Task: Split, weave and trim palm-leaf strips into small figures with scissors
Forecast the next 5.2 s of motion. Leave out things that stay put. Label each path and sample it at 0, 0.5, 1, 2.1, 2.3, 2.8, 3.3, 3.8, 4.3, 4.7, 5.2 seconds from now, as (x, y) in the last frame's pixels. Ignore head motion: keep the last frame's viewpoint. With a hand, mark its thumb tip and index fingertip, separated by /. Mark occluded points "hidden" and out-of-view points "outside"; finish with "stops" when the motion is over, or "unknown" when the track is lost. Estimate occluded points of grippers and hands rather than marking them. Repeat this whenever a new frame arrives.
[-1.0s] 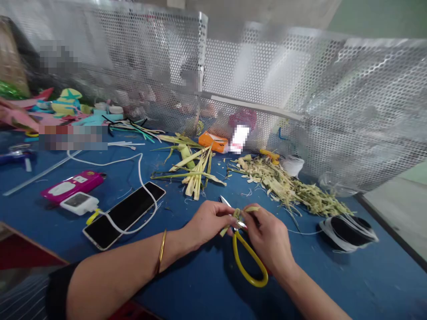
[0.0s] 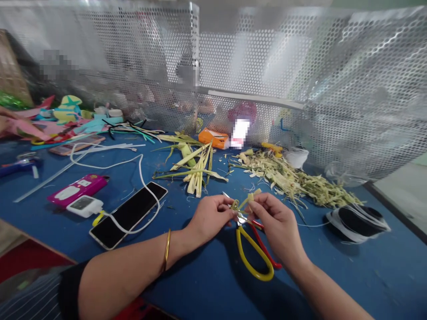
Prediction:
small woven palm-leaf figure: (237, 207) (239, 211) (245, 220) (249, 235) (251, 236) (251, 244) (249, 242) (241, 216) (232, 204) stops
left hand: (238, 212)/(238, 207) (237, 217)/(234, 212) (235, 219)/(240, 219) (239, 237)/(245, 245) (245, 240)/(249, 246) (248, 250)/(245, 259) (258, 249)/(254, 257) (247, 217)/(240, 227) (242, 204)/(236, 213) (242, 210)/(239, 210) (239, 206)/(237, 204)
right hand: (249, 201)/(248, 207) (245, 208)/(246, 220) (243, 208)/(240, 216) (245, 211)/(246, 220) (247, 204)/(248, 215) (246, 201)/(249, 213) (244, 202)/(245, 213) (243, 204)/(249, 216) (248, 213)/(240, 211) (235, 232)/(225, 231) (235, 233)/(226, 222)

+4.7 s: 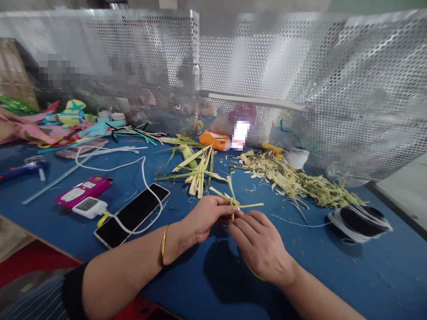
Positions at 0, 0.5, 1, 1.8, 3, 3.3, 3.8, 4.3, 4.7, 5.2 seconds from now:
small woven palm-leaf figure: (234, 204) (233, 203) (232, 202) (245, 222) (243, 219) (239, 206) (238, 206) (234, 199) (233, 203) (241, 211)
left hand: (243, 210)/(240, 210) (240, 206)/(238, 205) (236, 205)/(236, 211) (247, 230)/(239, 244) (249, 218)/(242, 225) (243, 208)/(243, 210) (245, 212)/(243, 209) (238, 201)/(239, 201) (239, 205)/(237, 212) (241, 219)/(244, 226)
right hand: (236, 232)/(227, 231) (237, 232)/(228, 222) (239, 218)/(240, 231) (244, 210)/(251, 222) (251, 198)/(250, 206) (251, 215)/(243, 208) (237, 233)/(233, 243) (241, 217)/(237, 208) (242, 218)/(241, 231) (245, 208)/(245, 204)

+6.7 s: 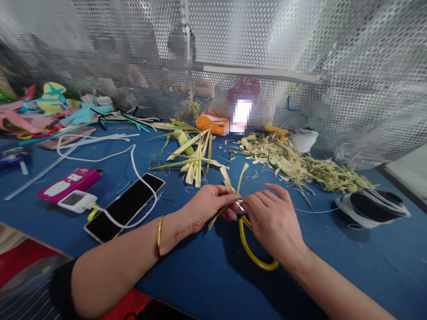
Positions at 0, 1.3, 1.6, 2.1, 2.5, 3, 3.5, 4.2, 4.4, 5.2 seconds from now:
small woven palm-leaf figure: (238, 198) (243, 200) (241, 201) (239, 199) (240, 198) (237, 191) (234, 192) (234, 195) (234, 196) (231, 190)
left hand: (241, 196)/(243, 200) (249, 206)/(244, 194) (246, 208)/(245, 200) (244, 204)/(239, 196) (244, 205)/(242, 196) (238, 193)/(240, 187) (236, 193)/(235, 189) (237, 199)/(236, 190) (237, 201)/(236, 192) (236, 189)/(235, 189)
right hand: (249, 202)/(246, 212) (249, 198)/(242, 201) (245, 199)/(244, 208) (245, 197)/(244, 204) (245, 200)/(240, 203) (246, 198)/(242, 185) (246, 209)/(238, 212) (236, 219)/(228, 218) (234, 225)/(226, 223) (250, 199)/(244, 201)

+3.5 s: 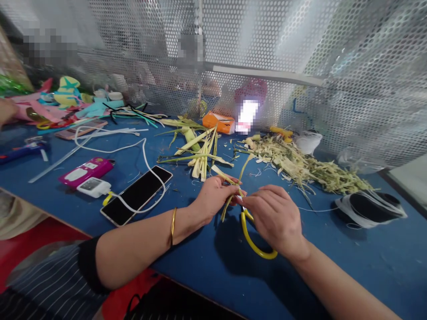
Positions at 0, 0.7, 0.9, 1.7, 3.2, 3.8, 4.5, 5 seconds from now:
small woven palm-leaf figure: (238, 186) (238, 188) (238, 189) (235, 184) (246, 203) (241, 192) stops
left hand: (239, 187)/(239, 183) (240, 192)/(240, 184) (241, 194)/(240, 186) (240, 183)/(239, 183) (248, 204)/(247, 208) (244, 189)/(249, 190) (247, 194)/(251, 189) (248, 192)/(251, 188)
right hand: (249, 200)/(242, 204) (239, 209)/(231, 210) (237, 214)/(229, 213) (253, 193)/(247, 195) (251, 195)/(249, 199) (248, 201)/(242, 199) (239, 209)/(229, 205) (247, 190)/(247, 197)

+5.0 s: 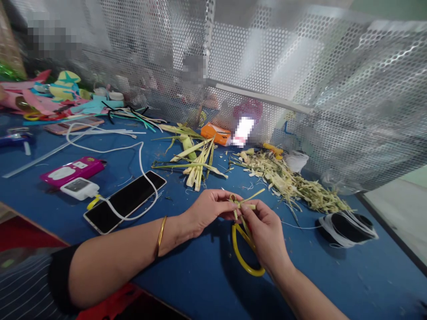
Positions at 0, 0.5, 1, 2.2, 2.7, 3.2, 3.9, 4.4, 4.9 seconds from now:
small woven palm-leaf figure: (237, 204) (236, 205) (231, 199) (234, 202) (236, 205) (237, 207) (238, 217) (241, 234) (244, 230)
left hand: (241, 205)/(244, 201) (241, 206)/(242, 203) (236, 200)/(235, 195) (235, 206)/(235, 204) (234, 208)/(233, 203) (232, 210)/(233, 210) (232, 218)/(237, 217) (239, 239)/(237, 246) (252, 239)/(243, 245)
right hand: (241, 203)/(240, 210) (240, 204)/(239, 209) (241, 213)/(231, 207) (247, 201)/(247, 204) (239, 208)/(241, 216) (239, 209)/(240, 219) (239, 208)/(242, 217) (238, 211)/(243, 219) (239, 205)/(243, 215)

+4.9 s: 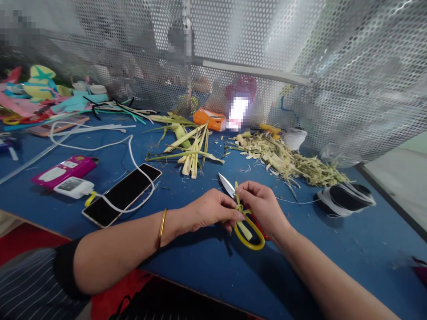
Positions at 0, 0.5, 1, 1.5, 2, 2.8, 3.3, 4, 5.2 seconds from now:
small woven palm-leaf figure: (240, 211) (235, 195) (235, 196) (232, 188) (231, 186) (229, 183) (232, 188) (233, 197) (231, 186)
left hand: (248, 218)/(240, 224) (245, 204)/(238, 209) (245, 200)/(235, 208) (240, 193)/(234, 198) (239, 193)/(236, 189) (232, 178)/(233, 181) (235, 191)/(236, 193) (238, 191)/(239, 197) (237, 190)/(236, 191)
right hand: (234, 187)/(240, 197) (239, 187)/(241, 199) (246, 183)/(246, 190) (228, 207)/(224, 204) (228, 206)/(226, 210) (238, 188)/(239, 193) (230, 195)/(237, 210) (243, 184)/(242, 192) (232, 196)/(236, 209)

